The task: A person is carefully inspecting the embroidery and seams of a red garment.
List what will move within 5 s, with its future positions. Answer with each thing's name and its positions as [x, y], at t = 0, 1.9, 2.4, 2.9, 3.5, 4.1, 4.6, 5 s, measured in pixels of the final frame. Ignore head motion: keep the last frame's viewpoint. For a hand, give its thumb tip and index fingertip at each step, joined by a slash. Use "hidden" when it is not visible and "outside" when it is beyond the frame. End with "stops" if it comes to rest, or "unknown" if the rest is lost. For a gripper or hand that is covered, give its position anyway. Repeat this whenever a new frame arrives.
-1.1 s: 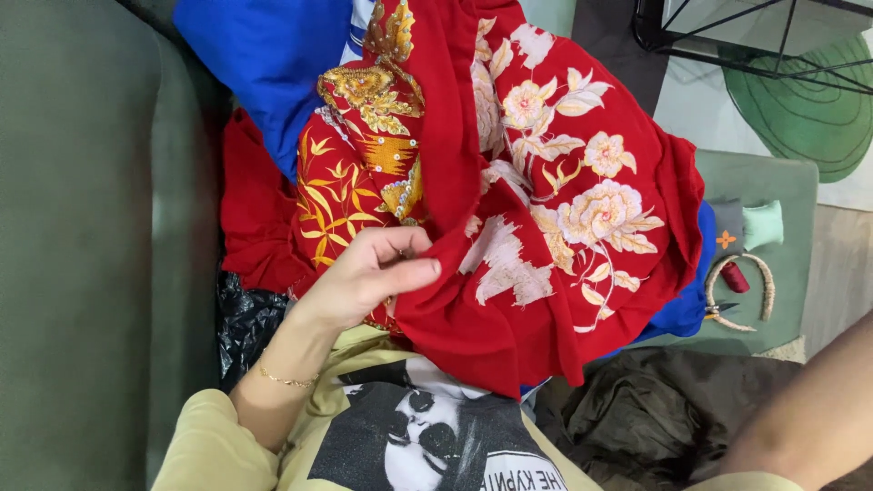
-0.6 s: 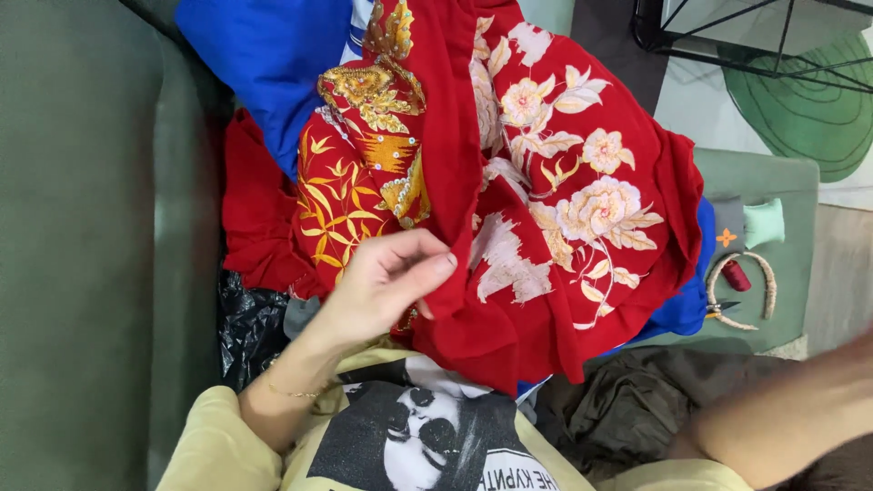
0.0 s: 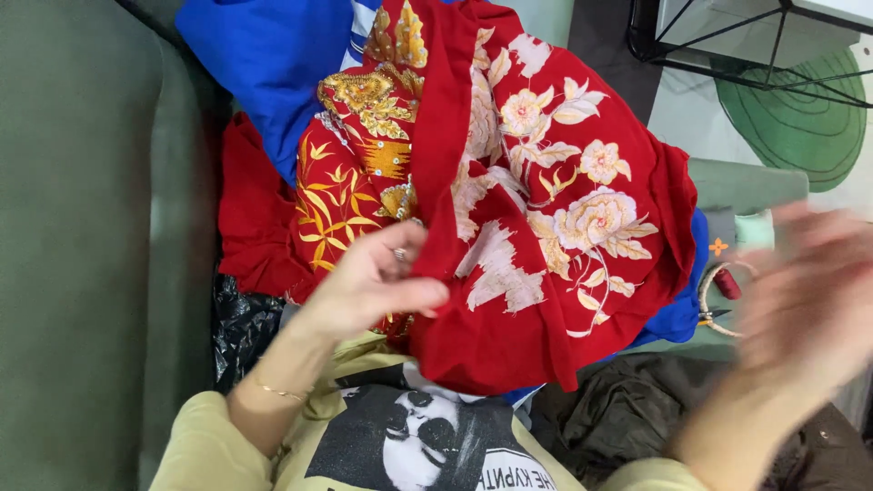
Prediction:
red embroidered garment: [464, 205] [638, 211] [476, 199] [471, 191] [463, 186] stops
right hand: [859, 264]/[823, 242] outside [690, 385]/[685, 384] [637, 397]/[637, 394] [525, 283]/[527, 267] [521, 290]/[521, 272] [537, 296]/[512, 281] [520, 297]/[508, 281]

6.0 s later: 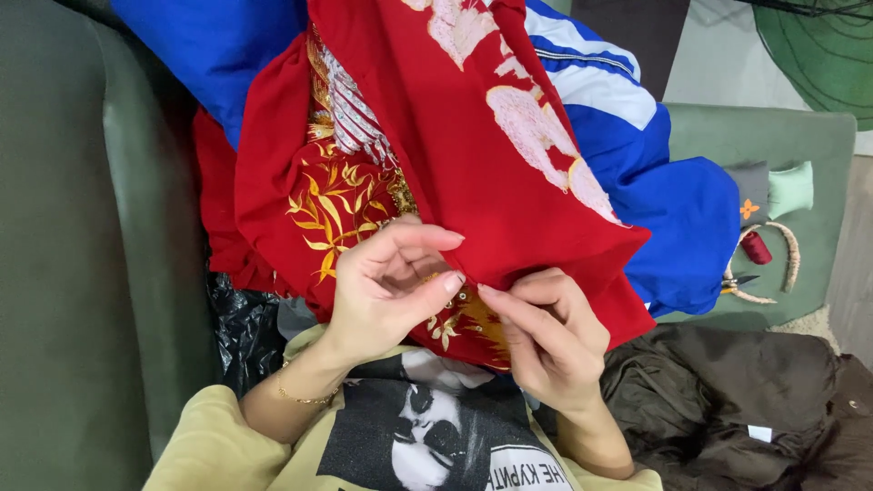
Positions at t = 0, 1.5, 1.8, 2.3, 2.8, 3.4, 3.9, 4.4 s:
left hand: [458, 279]/[456, 242] [459, 296]/[453, 253] [462, 303]/[460, 251] [454, 279]/[450, 253] [450, 289]/[444, 253] [456, 301]/[448, 257] [454, 297]/[441, 264] [454, 304]/[442, 262]
right hand: [504, 303]/[489, 288] [486, 311]/[482, 303] [494, 307]/[487, 304] [494, 307]/[488, 297] [500, 307]/[486, 297] [497, 309]/[484, 301] stops

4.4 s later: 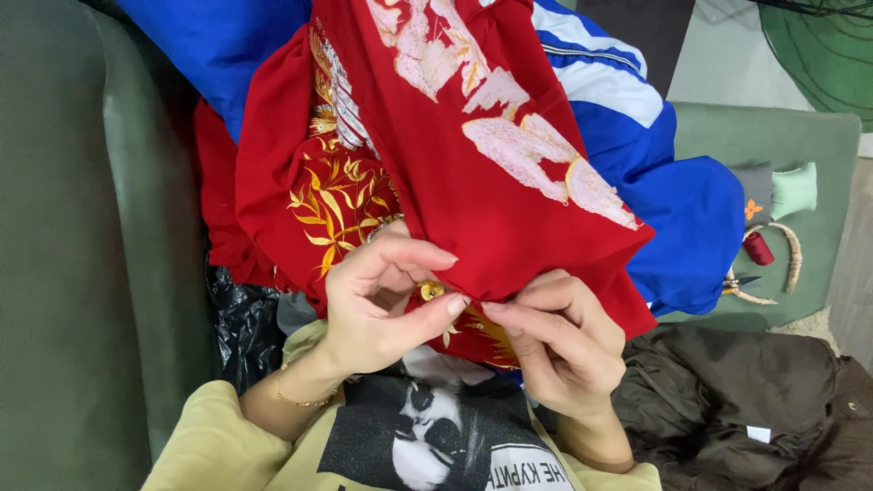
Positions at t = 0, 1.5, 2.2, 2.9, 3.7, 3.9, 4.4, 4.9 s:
left hand: [459, 302]/[448, 260] [464, 307]/[444, 266] [469, 297]/[446, 251] [453, 283]/[443, 249] [452, 292]/[440, 247] [451, 284]/[442, 249] [446, 281]/[440, 245] [451, 288]/[443, 254]
right hand: [504, 315]/[492, 303] [493, 313]/[492, 309] [496, 299]/[495, 292] [497, 300]/[486, 289] [491, 301]/[479, 288] [492, 301]/[478, 285] stops

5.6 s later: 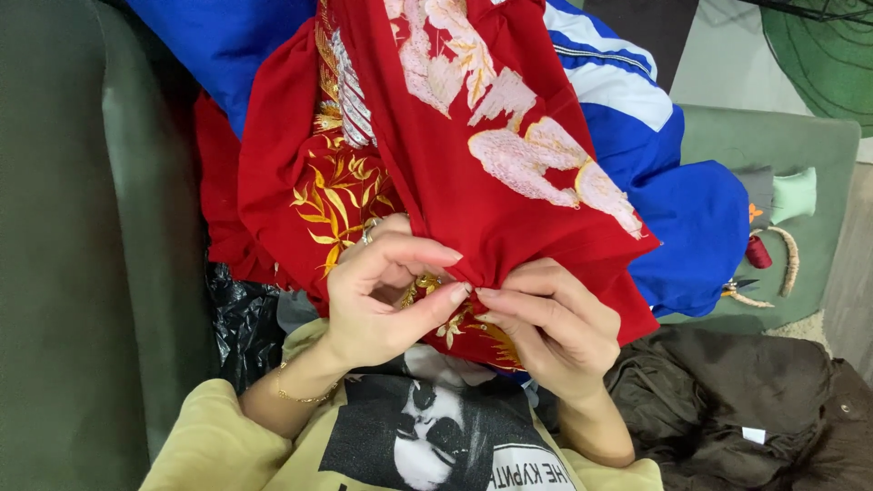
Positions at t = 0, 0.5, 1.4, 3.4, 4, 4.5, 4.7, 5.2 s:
red embroidered garment: [432, 177] [432, 178] [429, 194] [420, 198] [419, 238] [542, 237] [623, 187] [416, 152]
left hand: [461, 289]/[449, 253] [474, 281]/[473, 224] [484, 304]/[492, 289] [467, 272]/[494, 235] [401, 112]/[422, 112] outside outside outside
right hand: [486, 301]/[485, 292] [491, 265]/[485, 276] [740, 176]/[729, 203] outside outside unknown

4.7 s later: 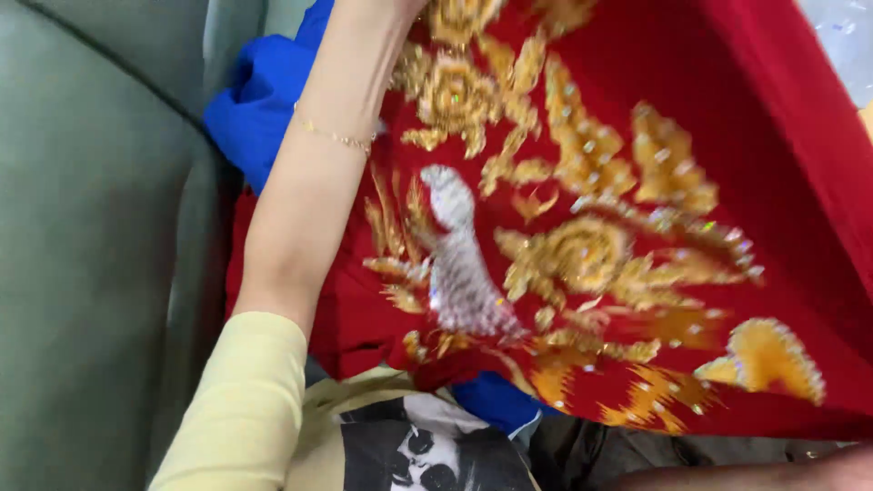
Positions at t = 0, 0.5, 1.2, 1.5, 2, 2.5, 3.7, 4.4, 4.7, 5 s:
red embroidered garment: [559, 225] [419, 207] [415, 242] stops
left hand: outside/[326, 6] [228, 77]/[255, 91] [445, 323]/[441, 292] [450, 332]/[437, 279] [455, 338]/[456, 313] [456, 342]/[454, 314] [453, 343]/[452, 301] [444, 333]/[438, 303] [443, 335]/[439, 309] [445, 341]/[443, 309]

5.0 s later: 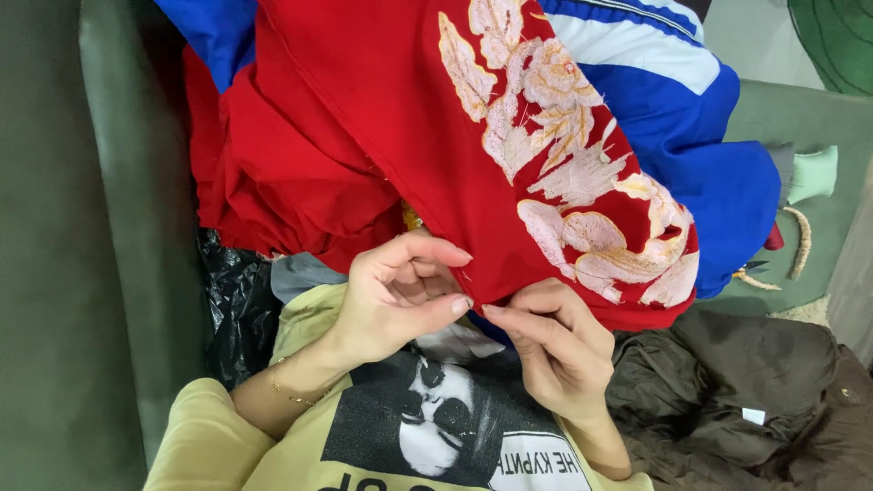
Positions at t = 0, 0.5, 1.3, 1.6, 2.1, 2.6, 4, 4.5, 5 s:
left hand: [465, 307]/[465, 260] [465, 309]/[462, 260] [457, 286]/[455, 253] [455, 289]/[452, 253] [459, 295]/[456, 255] [459, 301]/[455, 260] [459, 302]/[454, 253] [459, 308]/[452, 252] [449, 291]/[447, 262]
right hand: [510, 320]/[491, 308] [502, 316]/[490, 310] [502, 312]/[487, 297] [505, 315]/[489, 298] [506, 313]/[488, 302] [491, 318]/[484, 307] [500, 311]/[485, 300] stops

